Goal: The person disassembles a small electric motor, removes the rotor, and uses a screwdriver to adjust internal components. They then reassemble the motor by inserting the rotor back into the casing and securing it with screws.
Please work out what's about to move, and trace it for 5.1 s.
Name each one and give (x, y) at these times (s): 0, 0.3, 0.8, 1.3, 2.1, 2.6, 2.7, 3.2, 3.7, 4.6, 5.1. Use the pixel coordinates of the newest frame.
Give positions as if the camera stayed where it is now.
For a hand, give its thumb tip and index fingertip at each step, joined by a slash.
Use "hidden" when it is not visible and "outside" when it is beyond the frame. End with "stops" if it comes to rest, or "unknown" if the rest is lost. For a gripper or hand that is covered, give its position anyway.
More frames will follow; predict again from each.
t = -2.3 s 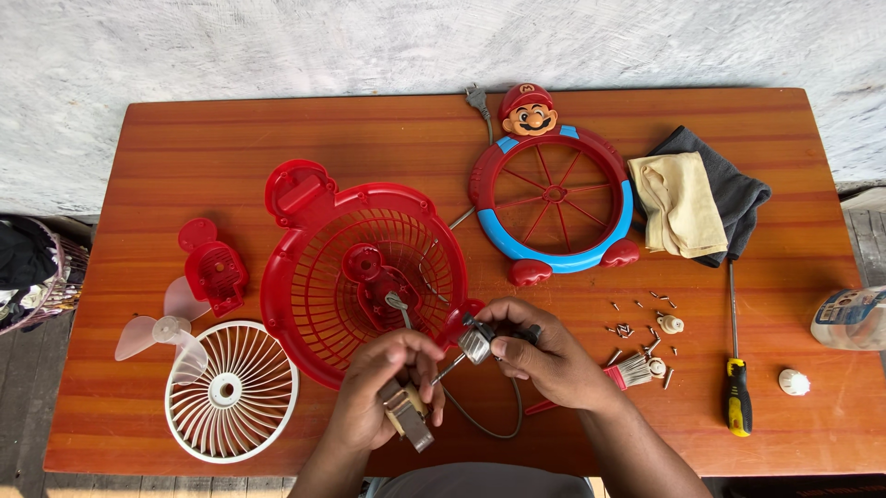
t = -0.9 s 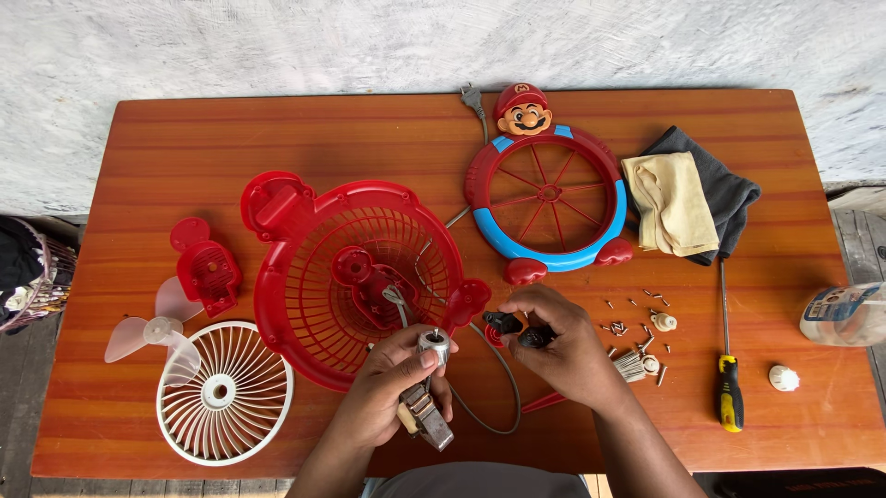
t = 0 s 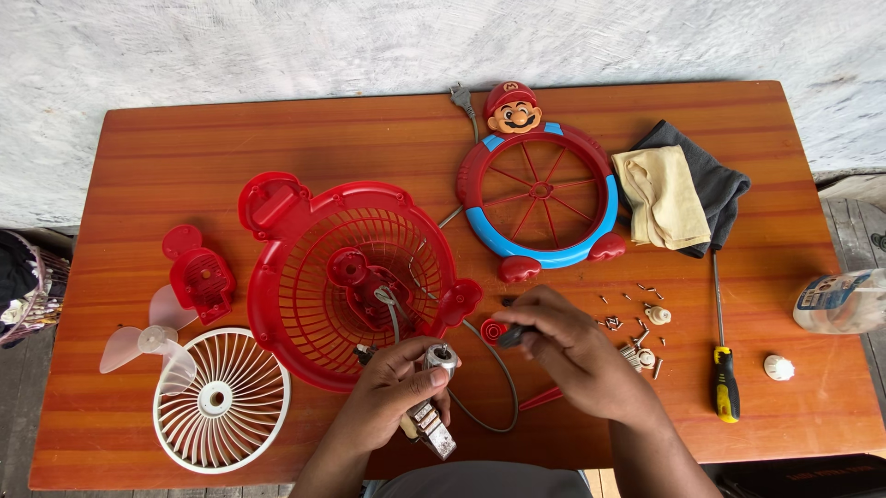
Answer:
metal motor stator with yellow coil: (429, 427) (436, 432) (432, 430) (432, 431) (419, 404) (426, 399) (424, 398) (420, 394) (420, 392) (396, 395) (402, 416)
silver rotor with shaft: (442, 360) (448, 364) (446, 366) (444, 369) (435, 380) (428, 385) (426, 384) (421, 383) (417, 388) (393, 391) (406, 411)
black motor bearing bracket: (512, 335) (444, 348) (441, 350) (451, 361) (439, 361) (426, 367) (426, 367) (423, 363) (421, 366) (395, 374) (404, 397)
left hand: (442, 369)/(456, 364) (449, 380)/(465, 364) (449, 374)/(456, 372) (450, 378)/(461, 375) (366, 344)/(408, 314) (375, 323)/(415, 330) (374, 325)/(414, 335) (387, 323)/(405, 341) (396, 316)/(406, 333) (311, 347)/(376, 358) (307, 413)/(378, 389)
right hand: (532, 349)/(500, 316) (468, 350)/(455, 327) (470, 360)/(450, 345) (466, 387)/(451, 357) (454, 389)/(451, 359) (449, 384)/(444, 366) (448, 386)/(445, 368) (442, 382)/(443, 365) (442, 383)/(441, 370) (423, 416)/(429, 381) (434, 418)/(437, 392)

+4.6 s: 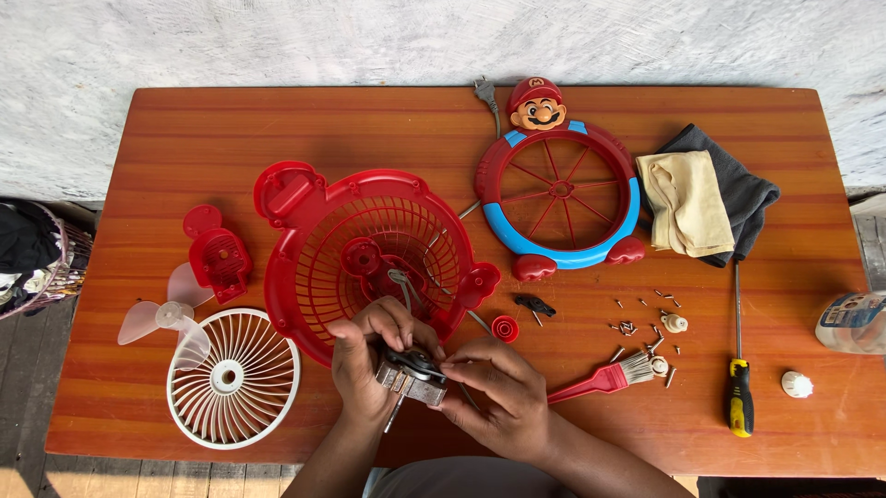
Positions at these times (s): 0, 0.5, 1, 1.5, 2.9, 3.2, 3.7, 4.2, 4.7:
metal motor stator with yellow coil: (411, 382) (417, 402) (450, 329) (435, 321) (443, 312) (444, 312) (448, 316) stops
silver rotor with shaft: (408, 378) (421, 398) (454, 324) (437, 315) (455, 309) stops
black motor bearing bracket: (411, 361) (419, 384) hidden hidden hidden hidden hidden hidden hidden
left hand: (330, 329)/(392, 344) (324, 393)/(394, 375) (425, 327)/(435, 303) (412, 313)/(430, 300) (442, 322)/(428, 284) (445, 325)/(431, 287) (432, 315)/(432, 287) (432, 310)/(444, 290) (431, 310)/(441, 289)
right hand: (436, 404)/(445, 370) (447, 407)/(453, 381) (479, 322)/(469, 308) (494, 322)/(500, 285) (470, 329)/(481, 324) (482, 330)/(476, 314) (467, 335)/(466, 319) (462, 328)/(469, 316) (460, 331)/(467, 319)

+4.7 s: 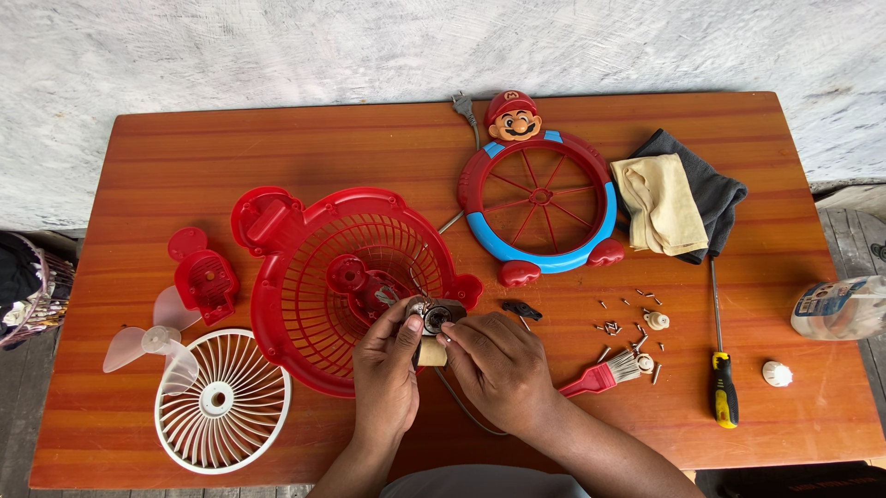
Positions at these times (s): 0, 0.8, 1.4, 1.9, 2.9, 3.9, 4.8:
metal motor stator with yellow coil: (435, 328) (428, 330) (432, 336) (433, 332) (430, 330) (436, 407) (453, 392)
silver rotor with shaft: (438, 320) (427, 319) (432, 326) (434, 321) (438, 347) (447, 444) (460, 431)
black motor bearing bracket: hidden hidden hidden hidden hidden (432, 383) (447, 369)
black motor bearing bracket: (521, 308) (521, 308) (534, 311) (441, 344) (438, 328) (445, 422) (458, 412)
left hand: (413, 320)/(423, 299) (400, 321)/(408, 301) (406, 324)/(418, 306) (404, 321)/(419, 304) (403, 331)/(414, 303) (429, 446)/(414, 385) (445, 424)/(429, 358)
right hand: (441, 339)/(447, 327) (541, 300)/(534, 277) (530, 324)/(530, 298) (446, 363)/(442, 330) (443, 357)/(445, 296) (461, 430)/(453, 369) (477, 413)/(470, 358)

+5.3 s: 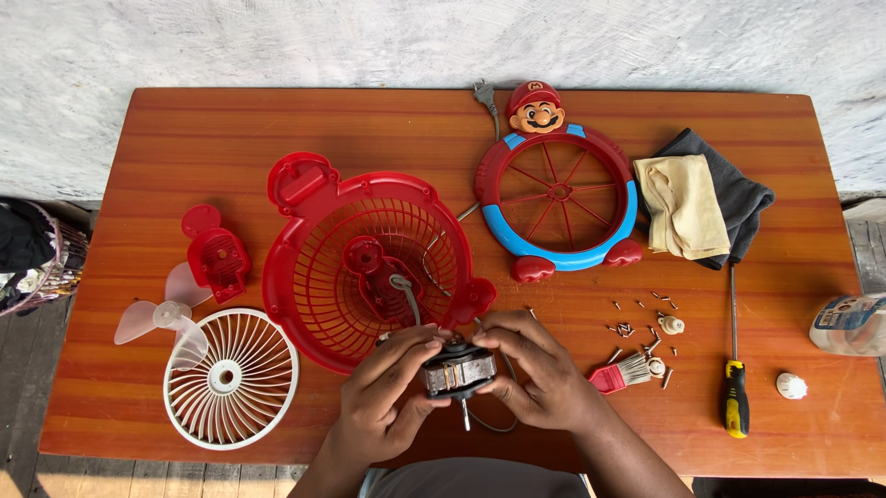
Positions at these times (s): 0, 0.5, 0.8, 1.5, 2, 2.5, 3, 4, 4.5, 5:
metal motor stator with yellow coil: (458, 372) (454, 376) (457, 371) (464, 384) (469, 378) (449, 363) (456, 393) (437, 347) (441, 348) (437, 337)
silver rotor with shaft: (465, 414) (455, 423) (465, 415) (494, 415) (486, 417) (461, 410) (463, 431) (467, 365) (472, 367) (472, 357)
black motor bearing bracket: (454, 350) (452, 356) (456, 350) (461, 368) (449, 367) (450, 344) (451, 374) (420, 340) (425, 341) (422, 330)
black motor bearing bracket: (462, 391) (454, 396) (460, 390) (481, 398) (477, 396) (455, 381) (460, 415) (451, 358) (457, 358) (453, 347)
left hand: (441, 400)/(436, 342) (434, 405)/(439, 345) (451, 401)/(444, 343) (494, 417)/(476, 349) (487, 404)/(480, 351) (439, 386)/(437, 337) (441, 414)/(429, 373) (463, 367)/(411, 319) (463, 370)/(414, 322) (460, 359)/(411, 309)
right hand: (480, 397)/(476, 338) (470, 407)/(470, 349) (474, 398)/(473, 340) (498, 407)/(466, 344) (489, 394)/(477, 347) (495, 403)/(480, 338) (481, 405)/(480, 365) (463, 373)/(484, 365) (469, 372)/(482, 366) (475, 359)/(485, 354)

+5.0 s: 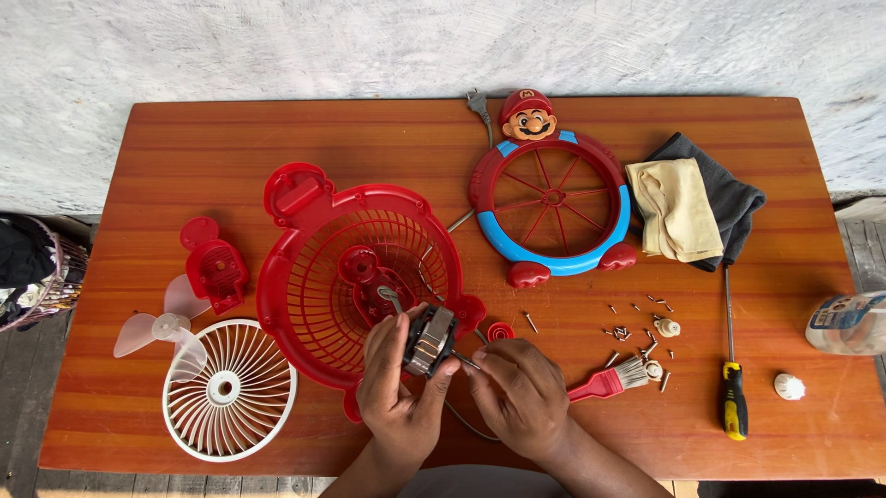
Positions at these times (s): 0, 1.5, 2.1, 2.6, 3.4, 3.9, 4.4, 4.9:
metal motor stator with yellow coil: (431, 342) (430, 329) (431, 324) (427, 319) (480, 388) (464, 360) (446, 343) (433, 339)
silver rotor with shaft: (465, 361) (464, 354) (461, 349) (460, 345) (472, 380) (480, 405) hidden hidden
black motor bearing bracket: (415, 335) (418, 319) (415, 314) (413, 309) (481, 392) hidden hidden hidden
black motor bearing bracket: (446, 351) (446, 337) (444, 331) (441, 328) (456, 356) (467, 376) (443, 339) (432, 334)
left hand: (453, 363)/(404, 314) (446, 347)/(414, 304) (441, 339)/(418, 298) (444, 340)/(414, 294) (459, 393)/(459, 389) (465, 387)/(458, 328) (435, 345)/(444, 323) (423, 341)/(427, 317)
right hand: (468, 363)/(478, 358) (466, 358)/(474, 346) (466, 346)/(466, 340) (483, 345)/(479, 350) (502, 398)/(507, 378) (498, 377)/(485, 337) (487, 357)/(476, 319) (628, 355)/(637, 337)

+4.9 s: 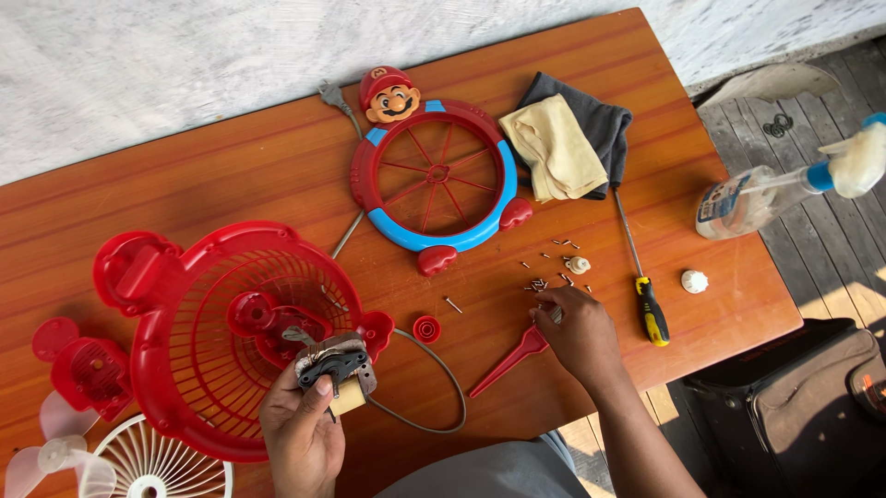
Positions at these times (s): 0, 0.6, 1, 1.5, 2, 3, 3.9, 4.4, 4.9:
long silver screw: (562, 292) (562, 292) (569, 281) hidden hidden (366, 357) (368, 355) hidden hidden
right hand: (536, 312)/(540, 292) (579, 308)/(579, 294) (568, 298)/(566, 288) (566, 301)/(564, 288) (552, 301)/(549, 289) (363, 373)/(361, 361) (364, 365)/(363, 355) (463, 330)/(454, 314) (608, 317)/(606, 299)

